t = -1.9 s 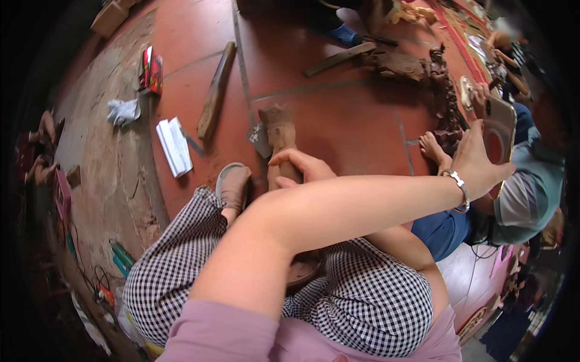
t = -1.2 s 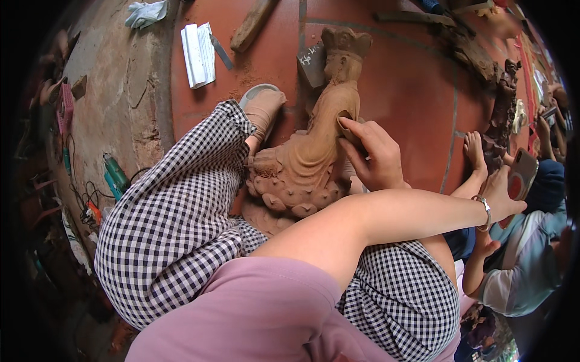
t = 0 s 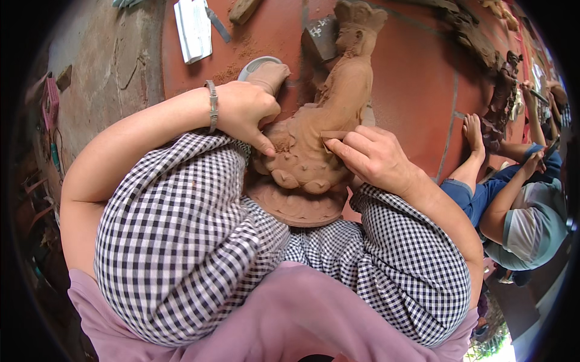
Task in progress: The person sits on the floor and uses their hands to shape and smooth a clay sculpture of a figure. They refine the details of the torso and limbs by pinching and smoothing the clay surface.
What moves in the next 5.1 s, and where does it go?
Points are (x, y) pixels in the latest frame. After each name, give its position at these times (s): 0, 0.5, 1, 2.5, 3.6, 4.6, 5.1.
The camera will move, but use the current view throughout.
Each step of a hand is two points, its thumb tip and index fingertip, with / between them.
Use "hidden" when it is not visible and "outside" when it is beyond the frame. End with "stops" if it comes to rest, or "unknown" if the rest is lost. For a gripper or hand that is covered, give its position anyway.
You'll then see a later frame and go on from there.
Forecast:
small folded brown sandpaper: (332, 136) (313, 133) (320, 145) (357, 136) (316, 154) (316, 146) (332, 139)
left hand: (263, 156)/(254, 125) (277, 152)/(263, 119) stops
right hand: (345, 156)/(333, 139) (333, 153)/(317, 137) (331, 161)/(322, 147) (371, 156)/(352, 139) (338, 167)/(318, 151) (327, 165)/(328, 155) (345, 156)/(335, 139)

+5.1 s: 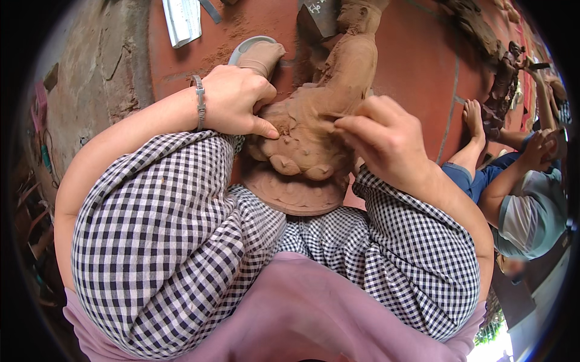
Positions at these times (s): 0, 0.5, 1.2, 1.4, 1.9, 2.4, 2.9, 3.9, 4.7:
brown seated figure statue on lotus base: (323, 107) (324, 107) (322, 109) (325, 107) (324, 107) (325, 109) (322, 108) (343, 134) (331, 100)
small folded brown sandpaper: (333, 121) (339, 130) (364, 115) (330, 136) (329, 133) (343, 129) (319, 136) (340, 107) (329, 114)
left hand: (269, 138)/(247, 109) (268, 137)/(246, 109) (267, 139)/(242, 111) (267, 136)/(245, 109) (266, 137)/(245, 107) (269, 137)/(245, 111) (267, 136)/(245, 109) (381, 87)/(362, 82) (325, 114)/(319, 111)
right hand: (348, 139)/(337, 121) (358, 148)/(336, 136) (378, 131)/(358, 122) (359, 143)/(337, 133) (359, 137)/(332, 134) (370, 137)/(341, 130) (344, 150)/(317, 137) (365, 116)/(374, 106) (347, 80)/(368, 42)

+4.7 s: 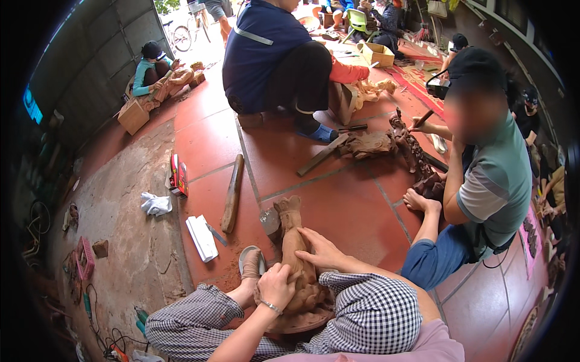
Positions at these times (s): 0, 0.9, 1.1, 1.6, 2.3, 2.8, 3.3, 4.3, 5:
small folded brown sandpaper: (295, 276) hidden hidden (291, 283) (287, 285) (298, 279) (299, 277) (302, 274) (277, 275)
left hand: (294, 278)/(289, 277) (290, 284)/(288, 278) (292, 277)/(288, 274) (290, 282)/(283, 282) (284, 283)/(278, 283) (291, 277)/(288, 276) (297, 265)/(294, 260) (294, 273)/(290, 270) (279, 276)/(273, 275)
right hand: (297, 254)/(301, 228) (291, 250)/(292, 227) stops

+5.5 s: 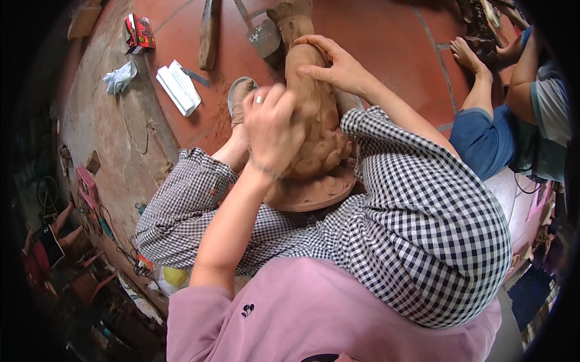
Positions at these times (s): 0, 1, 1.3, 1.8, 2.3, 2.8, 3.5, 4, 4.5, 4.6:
brown seated figure statue on lotus base: (314, 110) (309, 110) (306, 111) (306, 114) (308, 114) (318, 110) (292, 142) (305, 115) (303, 110) (303, 110)
small folded brown sandpaper: (308, 110) (291, 127) hidden hidden hidden hidden (277, 111) (301, 118) (307, 132) (309, 131)
left hand: (299, 109)/(292, 110) (283, 125)/(283, 119) (284, 125)/(284, 119) (287, 126)/(285, 121) (292, 123)/(288, 117) (295, 118)/(297, 108) (283, 114)/(232, 57) (272, 111)/(259, 97) (266, 107)/(263, 96) (266, 107)/(266, 98)
right hand: (298, 72)/(296, 43) (299, 72)/(298, 43) (293, 76)/(292, 45) (294, 78)/(293, 49) (294, 76)/(293, 48) (300, 72)/(297, 44) (306, 116)/(295, 96) (313, 112)/(300, 102) (305, 128)/(305, 116) (299, 139)/(304, 118)

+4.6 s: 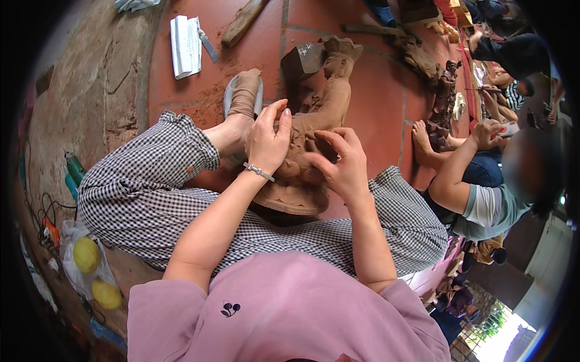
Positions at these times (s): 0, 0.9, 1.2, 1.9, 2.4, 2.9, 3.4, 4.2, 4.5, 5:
brown seated figure statue on lotus base: (310, 129) (309, 129) (308, 128) (304, 131) (303, 132) (308, 141) (306, 141) (305, 138) (315, 110) (313, 122)
small folded brown sandpaper: (321, 148) (319, 137) (320, 135) (314, 134) (310, 120) hidden hidden hidden hidden hidden
left hand: (287, 111)/(284, 103) (289, 112)/(289, 112) (289, 112)/(289, 111) (281, 114)/(279, 103) (280, 114)/(275, 97) (278, 116)/(272, 96) (276, 114)/(271, 94) (277, 113)/(275, 95) (266, 112)/(266, 96) (268, 111)/(267, 97)
right hand: (310, 150)/(320, 135) (314, 131)/(318, 128) (316, 130)/(320, 129) (312, 124)/(318, 126) (309, 119)/(314, 120) (306, 109)/(308, 108) (303, 105)/(303, 102) (307, 118)/(312, 117) (298, 124)/(303, 124) (290, 116)/(295, 111)

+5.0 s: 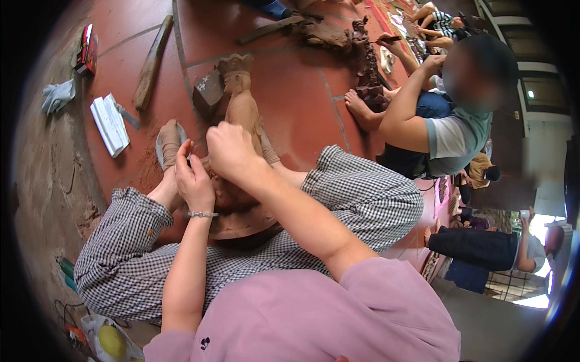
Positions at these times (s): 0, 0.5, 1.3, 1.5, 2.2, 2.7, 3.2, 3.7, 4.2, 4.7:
brown seated figure statue on lotus base: (237, 145) (239, 155) (233, 155) (235, 160) (235, 157) (232, 158) (233, 155) (232, 166) (230, 168) (237, 152)
small folded brown sandpaper: hidden (259, 151) (245, 158) (230, 154) (243, 154) (233, 157) (238, 157) (247, 153) (257, 150) (266, 146)
left hand: (192, 154)/(188, 142) (199, 152)/(194, 139) (199, 152)/(197, 142) (200, 151)/(198, 142) (198, 152)/(197, 144) (198, 152)/(198, 146) (204, 152)/(204, 146) stops
right hand: (213, 149)/(216, 143) (251, 154)/(253, 150) (246, 156)/(240, 151) (235, 155)/(227, 150) (243, 154)/(240, 148) (233, 155)/(232, 149) (237, 155)/(242, 155) (224, 148)/(226, 141) (223, 144)/(224, 140) (266, 156)/(264, 141)

